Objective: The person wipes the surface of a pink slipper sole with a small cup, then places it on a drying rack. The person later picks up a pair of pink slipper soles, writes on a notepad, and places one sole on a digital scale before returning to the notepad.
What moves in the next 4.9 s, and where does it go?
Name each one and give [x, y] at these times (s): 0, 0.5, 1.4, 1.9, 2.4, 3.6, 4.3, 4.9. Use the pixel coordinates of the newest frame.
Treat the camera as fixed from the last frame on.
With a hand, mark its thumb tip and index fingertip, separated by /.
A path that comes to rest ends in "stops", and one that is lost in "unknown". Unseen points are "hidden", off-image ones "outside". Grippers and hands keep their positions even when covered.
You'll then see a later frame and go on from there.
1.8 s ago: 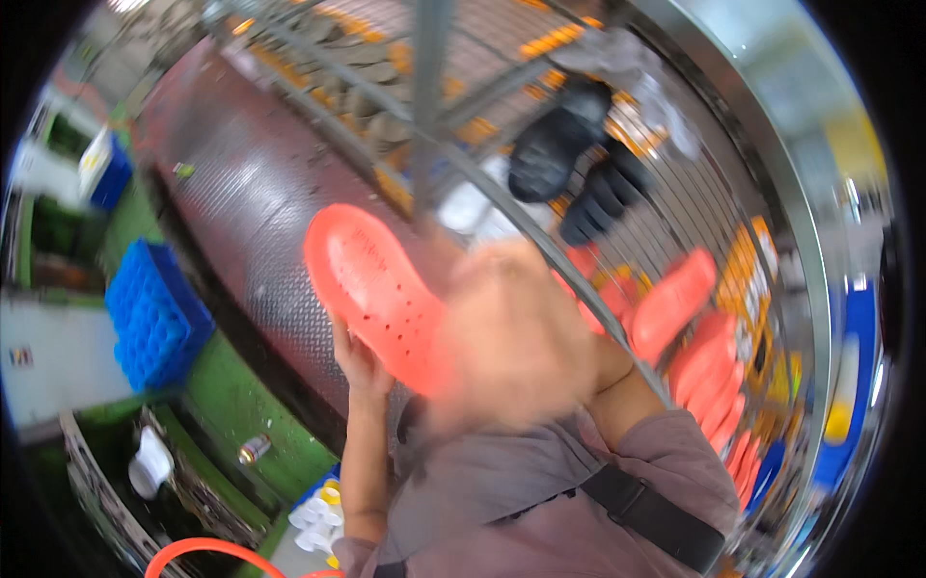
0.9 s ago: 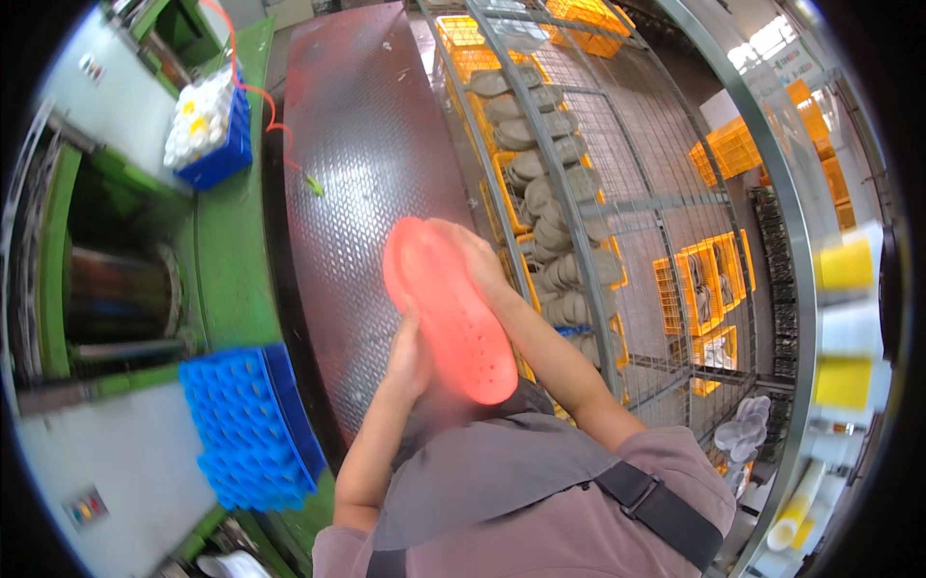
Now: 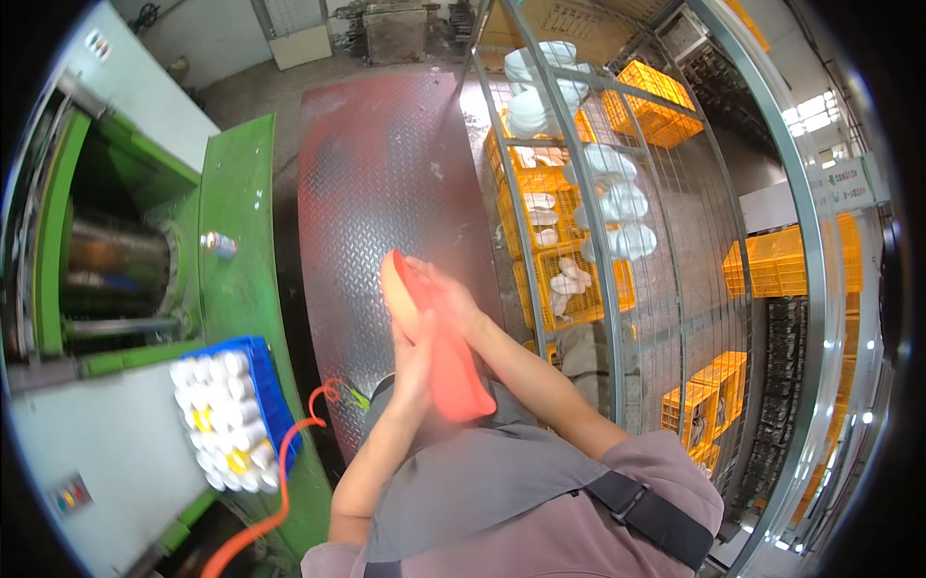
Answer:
pink slipper sole: [434, 338] [405, 68] outside outside [541, 7] [667, 93] [722, 194] [744, 321]
left hand: [428, 315]/[414, 298] [380, 38]/[398, 56] outside outside outside/[548, 4] [678, 86]/[674, 95] [735, 192]/[729, 200] [756, 320]/[750, 328]
right hand: [430, 265]/[406, 262] [417, 28]/[400, 26] outside [494, 9]/[491, 6] [565, 6]/[560, 3] [690, 103]/[690, 102] [695, 222]/[696, 221] [638, 290]/[634, 287]

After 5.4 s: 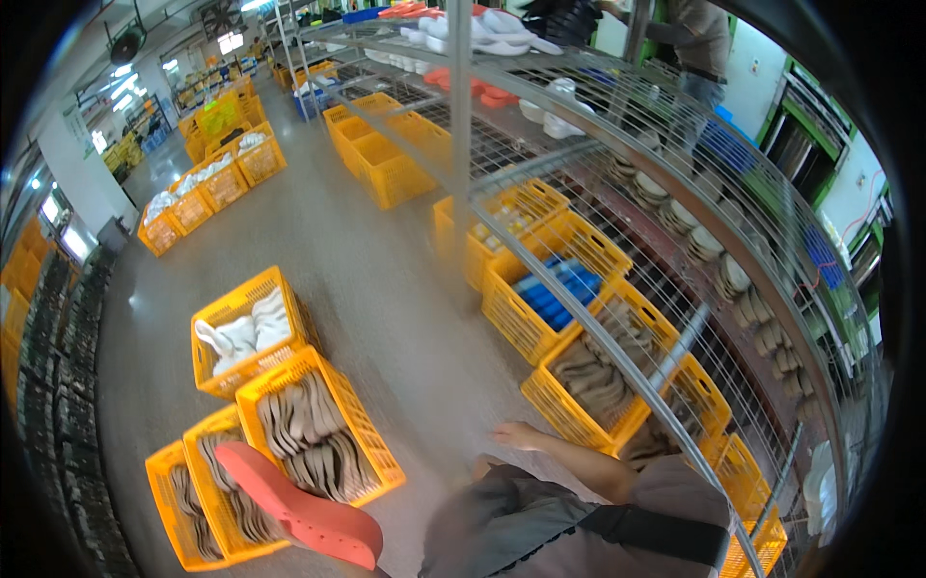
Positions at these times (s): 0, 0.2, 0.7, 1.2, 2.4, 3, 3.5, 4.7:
pink slipper sole: [301, 509] [153, 337] hidden hidden [341, 24] [336, 18] stops
pink slipper sole: hidden hidden hidden [327, 15] [438, 11] [357, 7] stops
left hand: [275, 519]/[275, 497] [176, 296]/[195, 281] [253, 114]/[262, 111] [261, 76]/[268, 74] [339, 22]/[342, 23] [350, 7]/[353, 8] stops
right hand: [499, 439]/[498, 437] [489, 371]/[489, 376] [331, 209]/[332, 211] [330, 134]/[332, 137] [431, 15]/[435, 10] [372, 10]/[375, 9] [373, 12]/[379, 14] [374, 11]/[373, 4]

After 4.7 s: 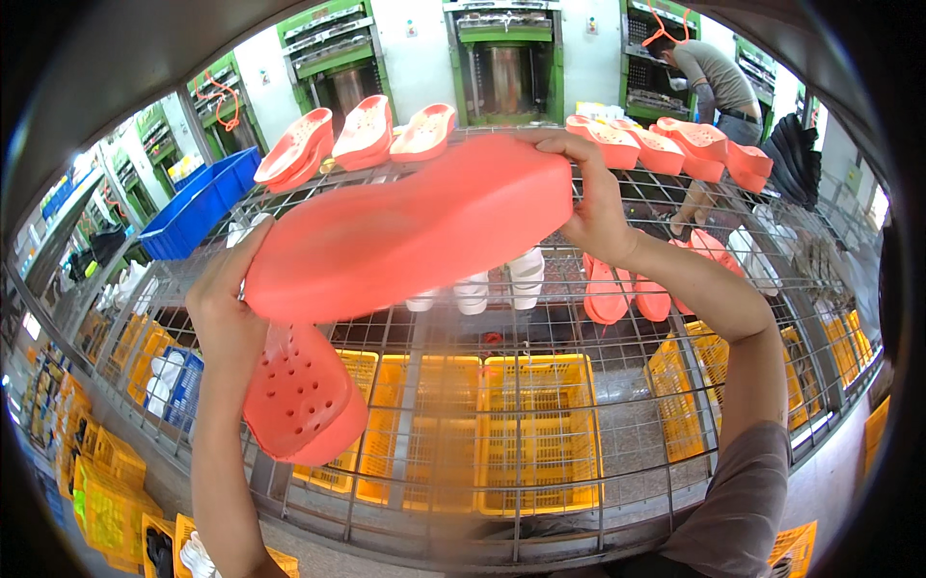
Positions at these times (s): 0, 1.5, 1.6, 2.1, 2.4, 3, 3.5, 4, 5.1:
pink slipper sole: [299, 393] [253, 326] [190, 383] [214, 570] [198, 553] [168, 545] [111, 471] [80, 443] [72, 410]
pink slipper sole: [409, 231] [508, 121] [522, 121] [151, 285] [80, 511] [130, 499] [95, 441] [69, 410] [64, 371]
left hand: [276, 264]/[268, 222] [192, 253]/[204, 237] [113, 338]/[124, 310] [172, 570]/[168, 562] [165, 551]/[164, 545] [143, 546]/[149, 540] [95, 474]/[99, 468] [68, 439]/[71, 434] [62, 404]/[66, 404]
right hand: [530, 194]/[535, 148] [573, 151]/[558, 155] [584, 143]/[572, 144] [118, 300]/[130, 263] [74, 456]/[66, 452] [144, 496]/[149, 495] [106, 441]/[110, 440] [79, 409]/[80, 416] [69, 372]/[71, 371]

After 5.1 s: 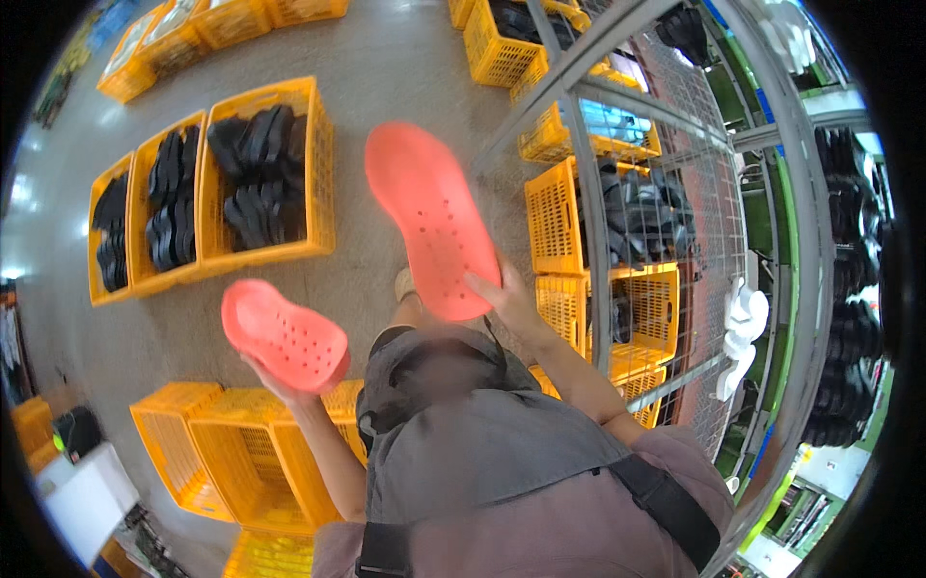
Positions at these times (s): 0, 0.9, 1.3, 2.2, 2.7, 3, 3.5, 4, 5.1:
pink slipper sole: [285, 338] outside outside outside outside hidden hidden hidden hidden
pink slipper sole: [431, 221] outside outside outside outside hidden hidden hidden hidden
left hand: [241, 356]/[262, 318] outside outside unknown
right hand: [469, 277]/[473, 240] outside outside outside unknown

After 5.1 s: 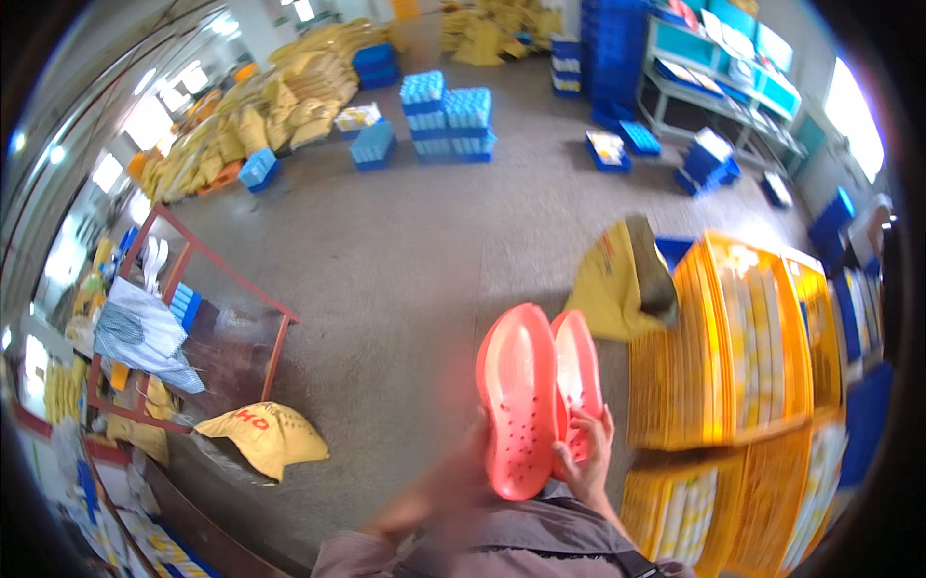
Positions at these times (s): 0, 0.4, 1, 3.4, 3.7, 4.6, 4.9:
pink slipper sole: [518, 402] [500, 187] [609, 94] [711, 69] stops
pink slipper sole: [577, 379] [530, 177] [629, 111] [707, 72] stops
left hand: [476, 403]/[515, 396] [484, 197]/[512, 210] [593, 86]/[609, 109] unknown
right hand: [551, 444]/[573, 426] [536, 204]/[542, 182] [608, 105]/[619, 110] [727, 76]/[725, 73] [744, 62]/[744, 59] [745, 53]/[745, 52] [745, 50]/[745, 47]

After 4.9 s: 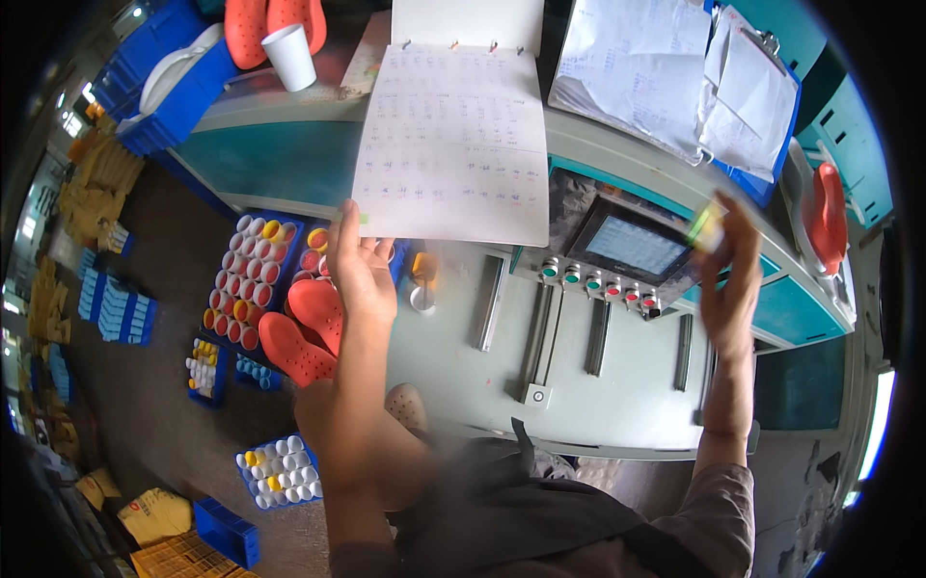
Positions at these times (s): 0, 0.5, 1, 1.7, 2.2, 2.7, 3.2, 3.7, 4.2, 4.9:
yellow multicolor pen: [706, 224] [456, 421] [444, 423] [432, 440] [462, 320] [446, 232] [424, 198] [594, 463] [559, 332] [439, 186]
white ring-bound notepad: [456, 137] [455, 147] [475, 154] [472, 149] [470, 147] [474, 141] [472, 141] [466, 156] [465, 160] [477, 132]
left hand: [346, 207]/[355, 197] [354, 202]/[380, 177] [388, 207]/[407, 188] [380, 213]/[399, 185] [379, 214]/[398, 195] [396, 215]/[417, 197] [394, 219]/[416, 196] [336, 194]/[373, 187] [374, 209]/[378, 189] [417, 221]/[406, 190]
right hand: [696, 256]/[715, 227] [376, 448]/[457, 460] [381, 442]/[391, 473] [412, 436]/[412, 437] [464, 343]/[466, 315] [471, 249]/[458, 214] [462, 214]/[438, 187] [545, 528]/[472, 541] [503, 392]/[491, 323] [434, 208]/[418, 182]

